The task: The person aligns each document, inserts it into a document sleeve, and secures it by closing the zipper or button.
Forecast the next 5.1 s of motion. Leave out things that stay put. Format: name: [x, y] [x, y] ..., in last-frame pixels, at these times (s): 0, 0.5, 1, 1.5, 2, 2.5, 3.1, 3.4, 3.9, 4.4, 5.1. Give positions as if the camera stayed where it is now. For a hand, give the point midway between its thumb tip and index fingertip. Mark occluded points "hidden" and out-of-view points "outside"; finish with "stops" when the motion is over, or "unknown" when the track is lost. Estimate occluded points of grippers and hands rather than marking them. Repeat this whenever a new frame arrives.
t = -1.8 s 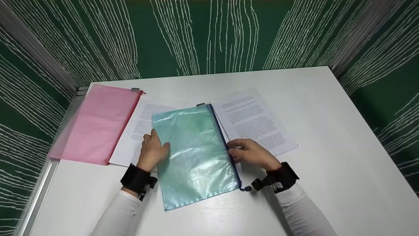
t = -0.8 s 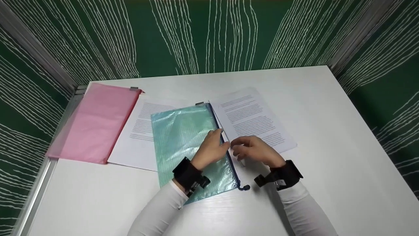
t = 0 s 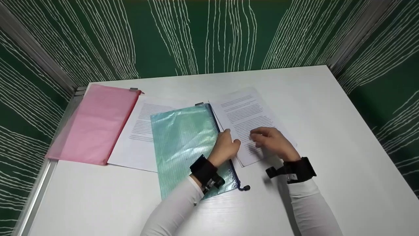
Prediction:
stapled white printed document: [251, 125] [251, 125] [251, 125] [251, 126] [250, 121] [244, 111] [237, 119] [234, 118] [236, 117] [241, 116] [253, 112]
left hand: [241, 133] [238, 129] [236, 130] [248, 133] [235, 128] [217, 127] [209, 126] [207, 126] [202, 124] [207, 126] [220, 126]
right hand: [260, 133] [281, 126] [284, 126] [284, 127] [284, 124] [276, 117] [272, 124] [271, 123] [274, 124] [279, 123] [291, 119]

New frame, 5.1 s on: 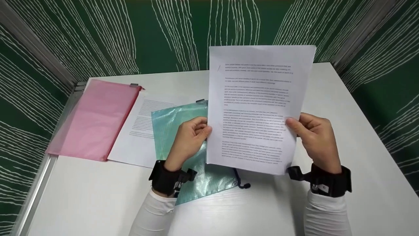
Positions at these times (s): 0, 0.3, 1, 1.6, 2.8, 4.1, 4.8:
teal mesh zipper document sleeve: [194, 153] [194, 153] [195, 150] [191, 146] [200, 150] [197, 138] [201, 139]
stapled white printed document: [255, 111] [263, 106] [285, 100] [288, 100] [302, 103] [287, 136] [270, 140]
left hand: [221, 124] [223, 121] [235, 144] [233, 147] [230, 150] [215, 134] [218, 139]
right hand: [293, 117] [301, 115] [321, 108] [322, 108] [344, 106] [327, 120] [302, 121]

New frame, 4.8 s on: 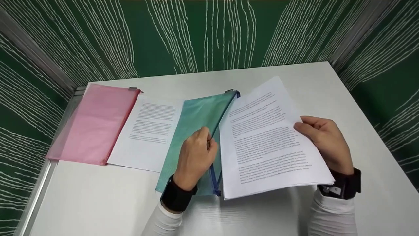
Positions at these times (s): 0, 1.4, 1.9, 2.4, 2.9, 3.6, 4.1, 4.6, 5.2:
teal mesh zipper document sleeve: [197, 143] [199, 132] [199, 130] [196, 136] [198, 135] [208, 133] [215, 131] [218, 130] [220, 130]
stapled white printed document: [268, 141] [263, 127] [258, 125] [252, 131] [251, 129] [248, 128] [245, 128] [241, 128] [238, 129]
left hand: [217, 141] [228, 152] [227, 155] [230, 144] [229, 134] [240, 140] [245, 135] [250, 134] [253, 135]
right hand: [300, 121] [302, 113] [298, 113] [285, 117] [287, 118] [283, 120] [280, 122] [275, 124] [270, 122]

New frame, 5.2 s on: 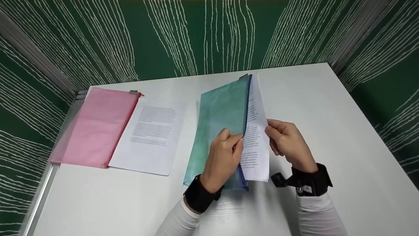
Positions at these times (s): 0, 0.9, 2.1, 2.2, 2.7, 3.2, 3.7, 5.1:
teal mesh zipper document sleeve: [220, 132] [224, 134] [228, 136] [228, 136] [231, 133] [248, 124] [259, 120] [241, 129]
left hand: [252, 137] [255, 136] [252, 135] [253, 135] [260, 140] [252, 150] [248, 144] [243, 142]
right hand: [270, 123] [260, 128] [255, 133] [255, 132] [260, 128] [274, 120] [277, 118] [250, 140]

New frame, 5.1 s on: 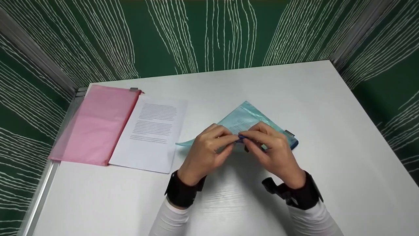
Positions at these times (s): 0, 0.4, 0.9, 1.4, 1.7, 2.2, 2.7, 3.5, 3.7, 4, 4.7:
left hand: [245, 140] [242, 137] [246, 142] [242, 136] [242, 136] [239, 135] [237, 133] [232, 132] [232, 132] [230, 130] [226, 127]
right hand: [252, 138] [258, 139] [258, 143] [257, 141] [258, 142] [257, 144] [258, 143] [259, 140] [260, 139] [263, 137] [266, 135]

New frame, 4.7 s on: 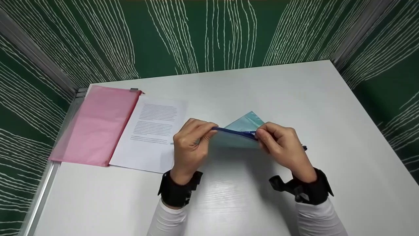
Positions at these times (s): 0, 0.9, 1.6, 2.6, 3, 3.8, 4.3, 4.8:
teal mesh zipper document sleeve: [240, 132] [238, 133] [236, 133] [234, 133] [233, 133] stops
left hand: [226, 127] [221, 125] [217, 124] [213, 123] [209, 121] [205, 120] stops
right hand: [266, 135] [268, 134] [270, 134] [271, 134] [273, 133] [277, 132] stops

